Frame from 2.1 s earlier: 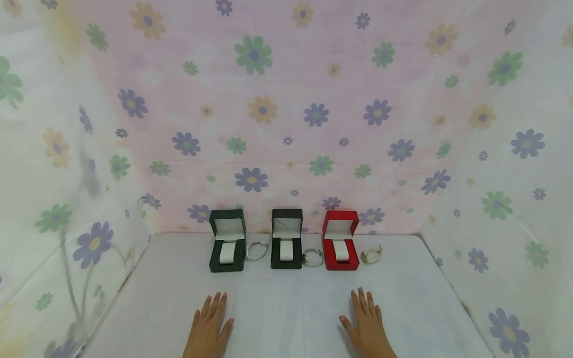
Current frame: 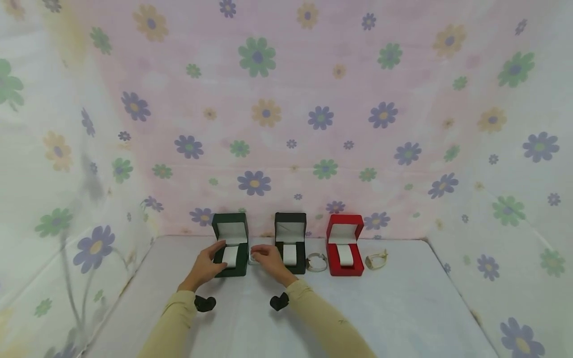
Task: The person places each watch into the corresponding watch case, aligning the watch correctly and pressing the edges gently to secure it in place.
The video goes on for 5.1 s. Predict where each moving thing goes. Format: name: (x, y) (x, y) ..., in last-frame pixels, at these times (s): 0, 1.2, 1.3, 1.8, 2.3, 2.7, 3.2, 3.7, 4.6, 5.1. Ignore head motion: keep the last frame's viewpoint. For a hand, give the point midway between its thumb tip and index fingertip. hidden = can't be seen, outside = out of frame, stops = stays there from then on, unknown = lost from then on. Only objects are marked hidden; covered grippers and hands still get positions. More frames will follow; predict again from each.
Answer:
white wristwatch: (255, 258) (254, 257) (254, 258) (254, 257) (251, 261) (246, 265) (247, 266) (247, 266) (268, 272) (287, 286)
white watch cushion: (230, 257) (230, 256) (230, 256) (230, 256) (230, 255) (230, 255) (230, 254) (229, 253) (239, 250) (252, 266)
left hand: (220, 252) (224, 255) (224, 255) (225, 255) (224, 254) (225, 254) (225, 252) (225, 250) (233, 249) (244, 266)
right hand: (247, 252) (244, 261) (244, 261) (244, 261) (245, 259) (241, 263) (243, 264) (243, 265) (263, 269) (280, 281)

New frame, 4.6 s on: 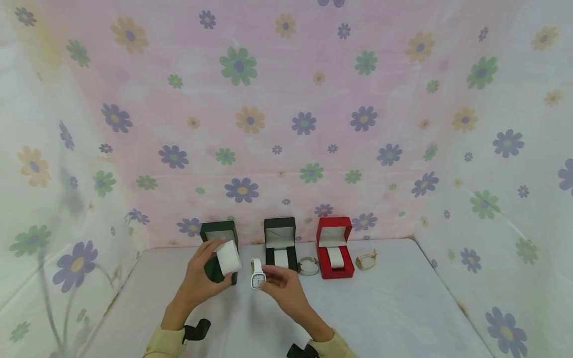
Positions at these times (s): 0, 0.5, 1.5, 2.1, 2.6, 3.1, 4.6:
white wristwatch: (258, 277) (276, 289) (302, 309) (307, 309) (304, 306) (304, 307) (300, 309)
white watch cushion: (228, 258) (241, 272) (271, 315) (285, 317) (294, 315) (294, 314) (289, 311)
left hand: (222, 257) (234, 273) (266, 312) (279, 315) (289, 312) (288, 311) (282, 307)
right hand: (253, 275) (270, 286) (298, 301) (301, 299) (301, 295) (296, 300) (292, 309)

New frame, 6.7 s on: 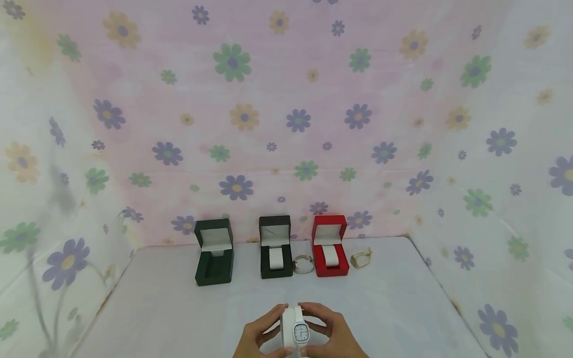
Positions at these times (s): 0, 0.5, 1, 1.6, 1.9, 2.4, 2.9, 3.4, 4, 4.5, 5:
white wristwatch: (301, 331) (295, 331) (297, 325) (295, 323) (293, 320) (296, 313) (296, 317) (292, 319) (294, 321) (293, 320) (290, 324)
right hand: (294, 320) (289, 318) (289, 313) (287, 312) (284, 313) (285, 310) (286, 315) (289, 317) (291, 318) (290, 319) (288, 324)

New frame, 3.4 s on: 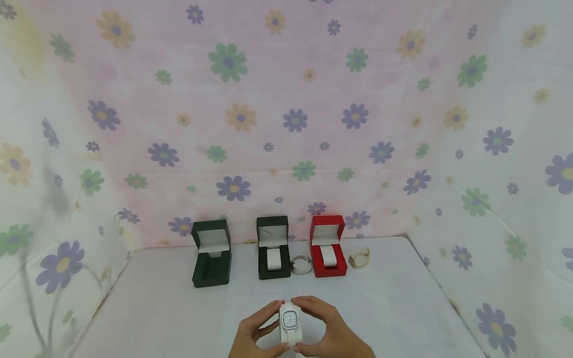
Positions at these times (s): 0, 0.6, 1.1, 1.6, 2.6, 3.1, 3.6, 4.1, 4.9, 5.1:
white wristwatch: (290, 320) (291, 323) (291, 322) (287, 326) (275, 327) (256, 317) (233, 294) (217, 277) (202, 267) (201, 266)
white watch cushion: (290, 325) (290, 328) (290, 328) (287, 333) (275, 334) (257, 322) (234, 298) (217, 283) (203, 271) (202, 270)
left hand: (281, 319) (281, 320) (280, 320) (277, 326) (267, 327) (249, 319) (226, 297) (207, 282) (194, 271) (193, 268)
right hand: (287, 319) (289, 319) (288, 320) (286, 326) (274, 327) (254, 317) (232, 296) (217, 281) (202, 269) (201, 268)

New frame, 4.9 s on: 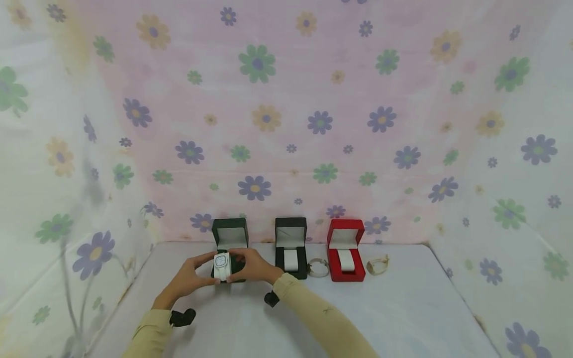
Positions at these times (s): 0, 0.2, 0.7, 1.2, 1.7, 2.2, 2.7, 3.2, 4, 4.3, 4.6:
white wristwatch: (221, 264) (220, 262) (216, 260) (214, 256) (209, 257) (207, 259) stops
white watch cushion: (222, 267) (221, 266) (217, 264) (214, 260) (209, 262) (208, 264) (207, 263) (205, 266) (202, 265) (202, 268) (204, 263)
left hand: (213, 266) (213, 264) (209, 262) (206, 259) (202, 261) (199, 264) (199, 264) (196, 265) (194, 266) (194, 268) (195, 263)
right hand: (221, 266) (220, 264) (216, 263) (212, 260) (208, 262) (206, 264) stops

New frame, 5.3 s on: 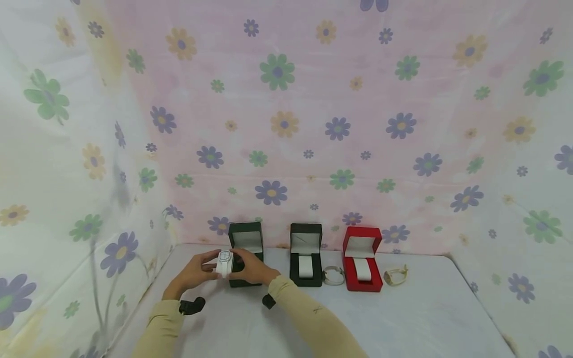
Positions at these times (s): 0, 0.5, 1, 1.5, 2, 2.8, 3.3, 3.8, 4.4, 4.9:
white wristwatch: (225, 258) (228, 259) (234, 255) (240, 259) stops
white watch cushion: (225, 263) (227, 264) (233, 260) (240, 264) stops
left hand: (216, 262) (219, 263) (225, 258) (232, 262) (235, 262) (234, 265) (234, 265) (233, 263) (219, 238) (224, 225)
right hand: (222, 263) (224, 264) (230, 260) (236, 264) (240, 264) (241, 265) (241, 265) (241, 264) (251, 250) (255, 227)

